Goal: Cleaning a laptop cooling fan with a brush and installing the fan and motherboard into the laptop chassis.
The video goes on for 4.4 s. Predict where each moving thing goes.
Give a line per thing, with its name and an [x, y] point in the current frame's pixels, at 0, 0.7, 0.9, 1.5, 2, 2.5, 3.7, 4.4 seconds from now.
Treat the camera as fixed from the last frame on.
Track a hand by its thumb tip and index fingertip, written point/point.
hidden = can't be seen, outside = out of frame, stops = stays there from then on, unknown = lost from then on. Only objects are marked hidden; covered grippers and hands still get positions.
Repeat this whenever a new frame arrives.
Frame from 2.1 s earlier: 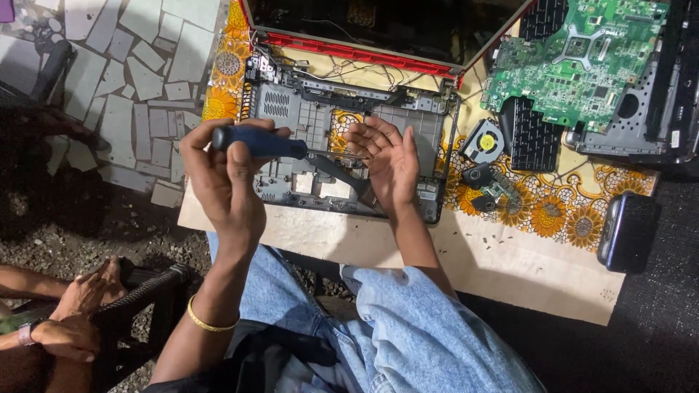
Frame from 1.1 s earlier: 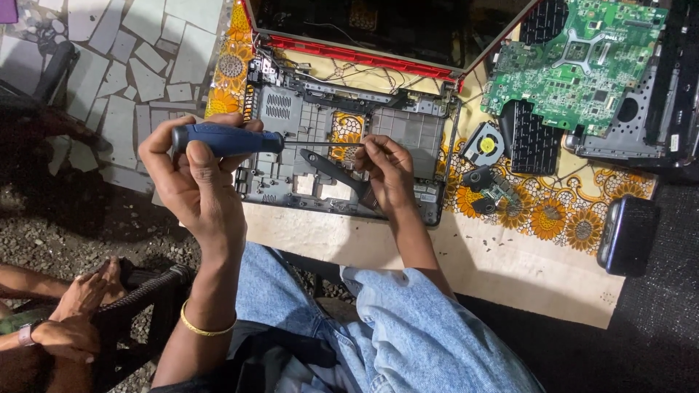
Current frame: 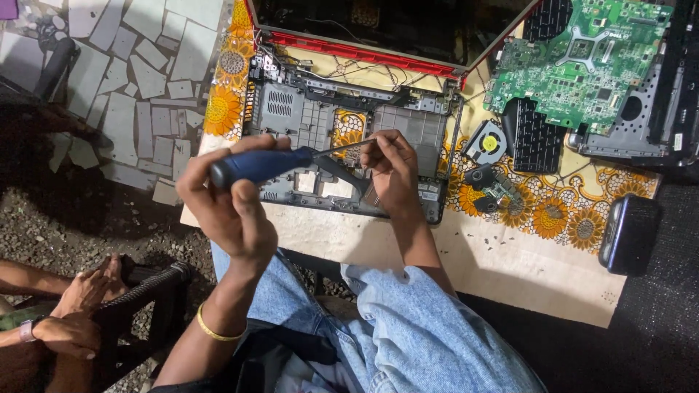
blue-handled screwdriver: [288, 159] [288, 163] [287, 164] [305, 166] [309, 169] [317, 176] [314, 183] [156, 24]
left hand: [243, 180]/[228, 158] [247, 185]/[227, 156] [244, 191]/[227, 159] [271, 200]/[252, 175] [274, 200]/[258, 171] [288, 207]/[272, 180] [304, 200]/[274, 187] outside
right hand: [381, 140]/[373, 139] [379, 144]/[373, 142] [383, 143]/[376, 140] [391, 137]/[382, 131] [396, 135]/[385, 132] [397, 135]/[386, 132] [401, 135]/[391, 128] [389, 142]/[378, 134]

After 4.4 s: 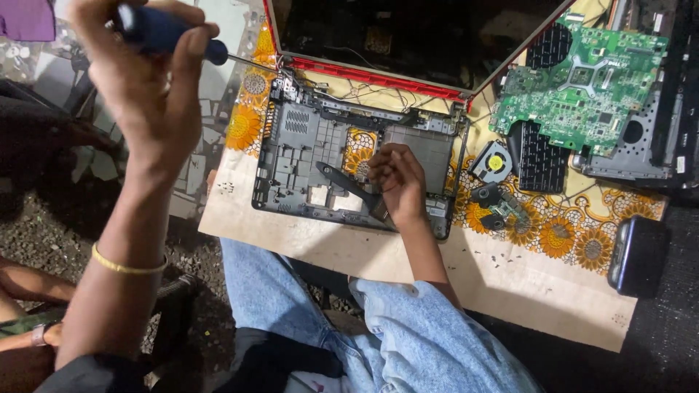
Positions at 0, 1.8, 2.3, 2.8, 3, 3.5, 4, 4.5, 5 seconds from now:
blue-handled screwdriver: [199, 46] hidden hidden [238, 26] [230, 24] [225, 37] [221, 43] [222, 34] [228, 31]

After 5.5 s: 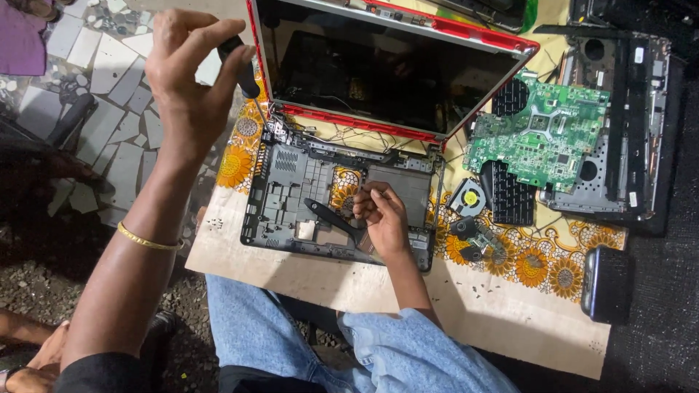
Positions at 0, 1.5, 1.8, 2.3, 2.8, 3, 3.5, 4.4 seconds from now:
blue-handled screwdriver: [248, 85] [275, 233] [275, 232] [274, 231] [270, 228] [272, 229] [267, 229] [289, 236]
left hand: [252, 46]/[243, 27] [270, 204]/[239, 179] [275, 206]/[246, 178] [272, 203]/[246, 176] [269, 202]/[243, 174] [268, 200]/[241, 173] [263, 203]/[240, 176] [304, 205]/[290, 175]
right hand: [374, 195]/[367, 187] [409, 186]/[384, 179] [413, 191]/[393, 183] [438, 200]/[420, 192] [472, 229]/[454, 216] [540, 248]/[516, 231] outside [430, 263]/[427, 258]

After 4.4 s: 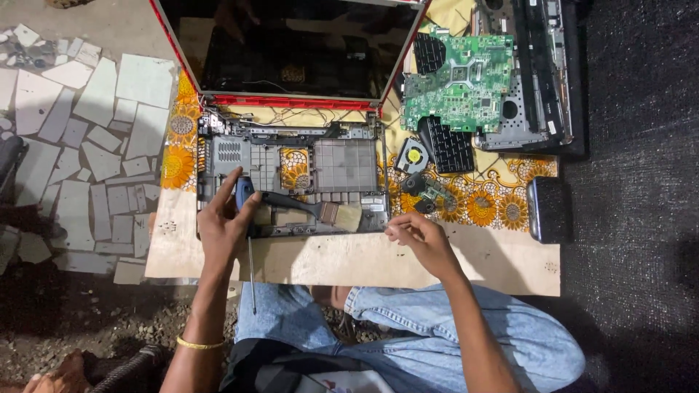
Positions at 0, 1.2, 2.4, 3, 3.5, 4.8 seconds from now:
blue-handled screwdriver: [248, 227] [231, 187] [220, 195] stops
black-handled paintbrush: [312, 209] [312, 209] [292, 181] [284, 176] [274, 171] [298, 206]
laptop cooling fan with yellow sticker: [412, 156] [412, 156] [408, 157] [406, 143] [341, 174] [333, 183]
left hand: [258, 196]/[239, 171] [243, 185]/[230, 164] [287, 197]/[282, 185] [284, 193]/[275, 181] [270, 190]/[274, 179] [289, 248]/[288, 217]
right hand: [390, 228]/[388, 226] [388, 223]/[387, 220] [404, 168]/[405, 145] [391, 156]/[415, 127] [364, 163]/[331, 150] [336, 176]/[330, 155]

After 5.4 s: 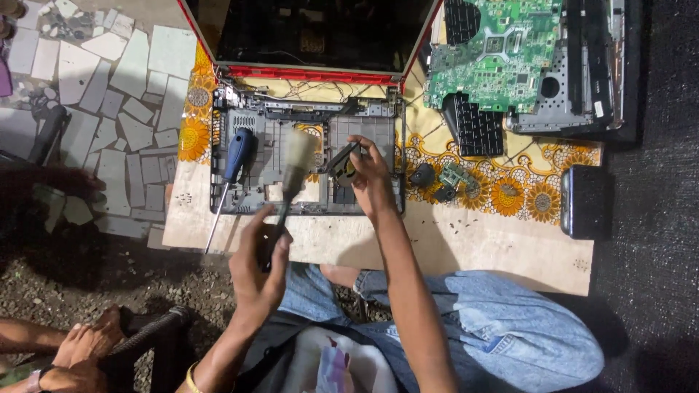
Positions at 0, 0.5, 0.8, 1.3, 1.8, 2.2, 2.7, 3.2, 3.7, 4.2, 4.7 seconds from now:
black-handled paintbrush: [287, 196] [317, 179] [337, 183] [322, 163] [301, 155] [300, 153] [293, 183] [320, 166] [276, 159] [261, 202] [273, 180]
laptop cooling fan with yellow sticker: [344, 163] [350, 170] [328, 165] [342, 162] [331, 162] [330, 163] [333, 162] [342, 161] [328, 169] [325, 191] [326, 171]
left hand: [280, 236]/[271, 204] [325, 195]/[315, 199] [328, 190]/[326, 182] [326, 190]/[321, 168] [318, 179]/[313, 175] [321, 173]/[310, 176] [300, 207]/[292, 193] [324, 193]/[318, 179] [260, 187]/[258, 165] [231, 227]/[237, 205] [250, 215]/[235, 199]
right hand: [353, 154]/[351, 139] [346, 162]/[350, 141] [333, 173]/[338, 149] [341, 174]/[349, 138] [332, 173]/[338, 134] [326, 174]/[336, 134] [331, 177]/[340, 134] [326, 180]/[346, 132] [323, 183]/[333, 132] [331, 212]/[315, 159] [329, 184]/[330, 155]

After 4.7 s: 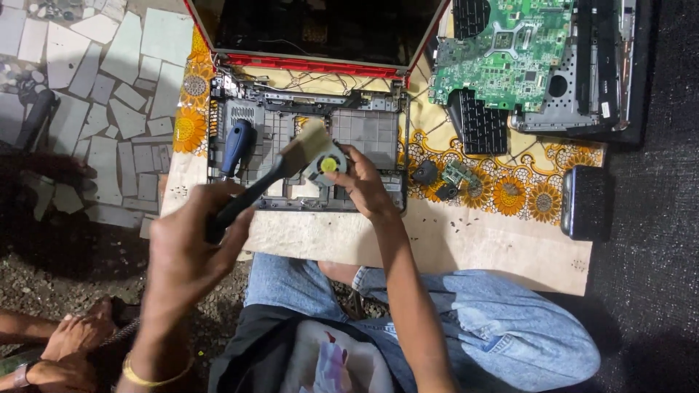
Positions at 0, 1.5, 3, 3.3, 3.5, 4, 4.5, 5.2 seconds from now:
black-handled paintbrush: [273, 175] [326, 190] [320, 192] [312, 178] [316, 182] [317, 186] [274, 172] [363, 216]
laptop cooling fan with yellow sticker: [327, 165] [333, 167] [338, 160] [349, 171] [347, 173] [346, 175] [351, 165] [362, 163]
left hand: [249, 210]/[234, 193] [319, 215]/[319, 213] [302, 209]/[307, 208] [293, 211]/[296, 200] [305, 209]/[305, 201] [308, 201]/[310, 198] [252, 200]/[258, 182] [353, 259]/[357, 245]
right hand: [329, 178]/[330, 148] [366, 147]/[324, 138] [373, 142]/[334, 126] [368, 142]/[342, 125] [377, 141]/[329, 133] [390, 142]/[322, 138] [369, 147]/[345, 133] [399, 138]/[362, 152]

